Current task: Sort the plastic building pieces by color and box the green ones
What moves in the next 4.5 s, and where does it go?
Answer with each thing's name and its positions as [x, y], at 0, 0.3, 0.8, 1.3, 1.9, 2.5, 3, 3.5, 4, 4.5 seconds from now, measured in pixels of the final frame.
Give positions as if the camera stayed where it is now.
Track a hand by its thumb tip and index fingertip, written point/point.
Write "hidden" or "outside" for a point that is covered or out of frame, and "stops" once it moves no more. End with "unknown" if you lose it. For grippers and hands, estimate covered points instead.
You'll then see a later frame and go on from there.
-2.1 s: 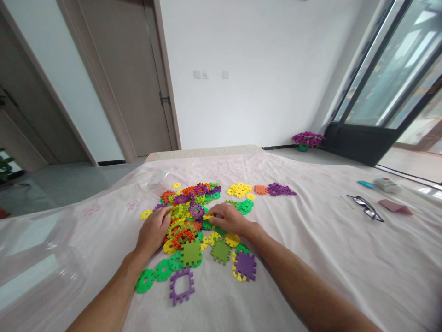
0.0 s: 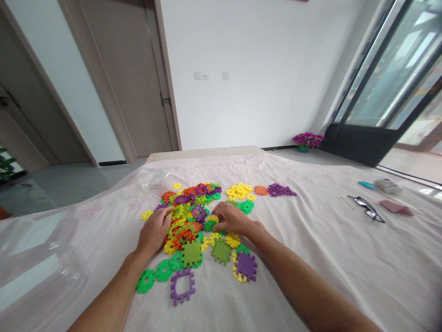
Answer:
yellow snowflake disc: [213, 219] [212, 219] [210, 220] [210, 218] [215, 198] [220, 180] stops
yellow snowflake disc: [215, 239] [215, 239] [215, 239] [215, 239] [215, 239] [215, 231] [228, 237] [231, 237] [227, 216] [227, 211]
right hand: [214, 231]/[217, 222] [214, 232]/[213, 215] [216, 229]/[212, 219] [213, 219]/[217, 220] [221, 224]/[217, 221] [219, 236]/[218, 229] [235, 244]/[229, 234] [237, 246]/[232, 236] [230, 214]/[233, 213] [233, 208]/[227, 204]

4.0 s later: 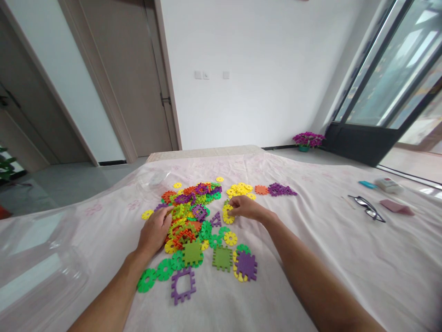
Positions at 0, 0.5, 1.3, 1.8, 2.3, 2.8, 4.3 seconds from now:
yellow snowflake disc: [228, 216] [228, 210] [226, 205] [226, 206] [226, 206] hidden hidden
right hand: [230, 214]/[233, 212] [233, 207]/[227, 203] [234, 215]/[224, 217] stops

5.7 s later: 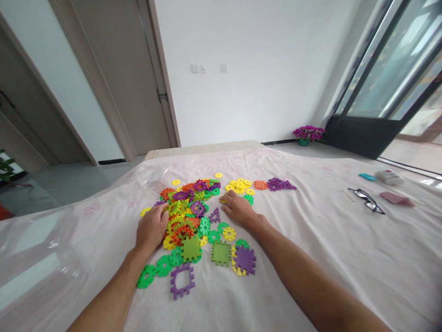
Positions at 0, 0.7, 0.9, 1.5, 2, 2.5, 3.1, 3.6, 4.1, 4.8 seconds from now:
olive green square frame: hidden [232, 200] [231, 200] [243, 185] hidden hidden [256, 208] stops
left hand: [166, 212]/[169, 205] [165, 211]/[167, 205] [165, 211]/[168, 206] [165, 211]/[168, 207] [165, 211]/[168, 207] [164, 211]/[168, 206] [164, 211]/[164, 211] [243, 248]/[246, 248] [238, 254]/[239, 254] [214, 230]/[214, 233]
right hand: [225, 207]/[221, 203] [229, 199]/[227, 190] [229, 204]/[226, 195] [244, 191]/[236, 185] [243, 202]/[238, 203] [231, 198]/[229, 196] [224, 212]/[223, 212] [225, 207]/[223, 206] stops

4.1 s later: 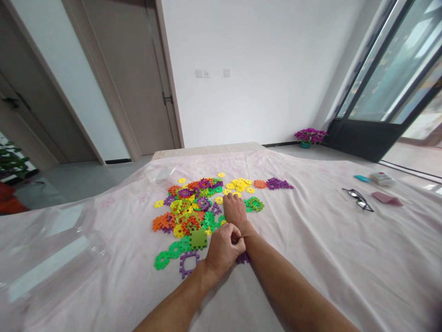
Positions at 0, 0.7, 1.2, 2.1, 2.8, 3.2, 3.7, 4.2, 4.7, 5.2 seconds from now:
olive green square frame: [255, 204] [255, 204] [255, 204] [256, 204] [274, 197] stops
yellow snowflake disc: [219, 200] [219, 200] [219, 200] [219, 200] [219, 200] [219, 200] [230, 192] hidden hidden hidden
green snowflake disc: hidden hidden [222, 218] [246, 210] hidden hidden hidden hidden hidden hidden
green snowflake disc: hidden hidden hidden hidden hidden hidden hidden [219, 189] [220, 190] [230, 188]
left hand: [238, 241]/[240, 241] [218, 220]/[218, 223] [170, 206]/[169, 203] [173, 208]/[174, 204] stops
right hand: [227, 202]/[225, 202] [225, 202]/[225, 203] [221, 222]/[220, 216] [257, 210]/[252, 197] [228, 201]/[220, 198] [227, 202]/[224, 197] [231, 194]/[227, 195] [243, 192]/[246, 190] [220, 192]/[223, 190] [234, 185]/[231, 189]

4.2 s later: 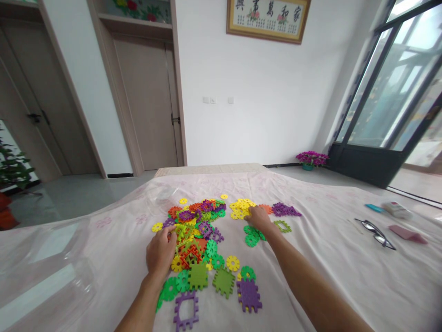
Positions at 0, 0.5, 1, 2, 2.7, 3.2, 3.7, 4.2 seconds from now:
purple triangle piece: [217, 235] [217, 235] [217, 235] [225, 224] [281, 211] hidden hidden hidden
yellow snowflake disc: [233, 264] [233, 264] [233, 264] [233, 264] [233, 264] [233, 264] [232, 262] [248, 206]
green snowflake disc: [221, 213] [222, 214] [233, 212] hidden hidden hidden hidden hidden
right hand: [247, 218]/[250, 215] [223, 217]/[226, 214] [237, 210]/[235, 214] [228, 222]/[226, 215] [282, 218]/[274, 214] [267, 213]/[263, 211] [235, 270]/[229, 256] [247, 216]/[244, 208]

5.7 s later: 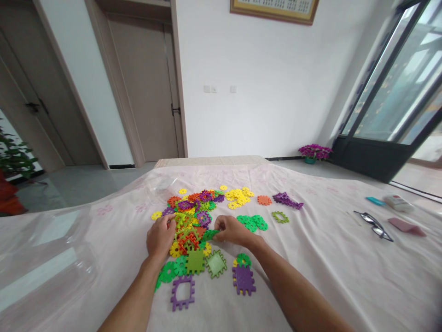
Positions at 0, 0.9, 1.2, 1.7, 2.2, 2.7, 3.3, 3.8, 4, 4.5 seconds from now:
solid purple square piece: [244, 279] [244, 279] [244, 279] [244, 279] [246, 283] [244, 198] [279, 201] stops
olive green square tile: [216, 264] [216, 264] [216, 264] [216, 264] [216, 264] [216, 264] [216, 264] [216, 263] [214, 246] [217, 227]
purple square frame: [183, 292] [183, 292] [183, 292] [183, 292] [183, 292] [183, 292] [183, 292] [187, 290] [189, 289] [188, 264]
green snowflake disc: [243, 260] [243, 260] [244, 257] [248, 229] hidden hidden hidden hidden hidden hidden
yellow snowflake disc: hidden [236, 265] [236, 265] [236, 265] [235, 274] [239, 194] hidden hidden hidden hidden
heap of mixed-color building pieces: [190, 224] [190, 224] [190, 224] [190, 224] [190, 224] [190, 224] [190, 224] [185, 221] [185, 220] [179, 219]
left hand: [172, 221]/[174, 217] [172, 220]/[174, 217] [172, 220]/[174, 217] [172, 220]/[174, 217] [172, 221]/[174, 217] [171, 220]/[174, 217] [172, 218]/[174, 215] [210, 281]/[216, 248] [210, 256]/[213, 238] [205, 256]/[209, 232]
right hand: [216, 240]/[217, 233] [248, 264]/[239, 254] [247, 260]/[247, 253] [249, 243]/[245, 235] [244, 297]/[235, 272] [240, 199]/[241, 194] [274, 192]/[276, 188] [212, 193]/[211, 187] [204, 200]/[201, 199] unknown

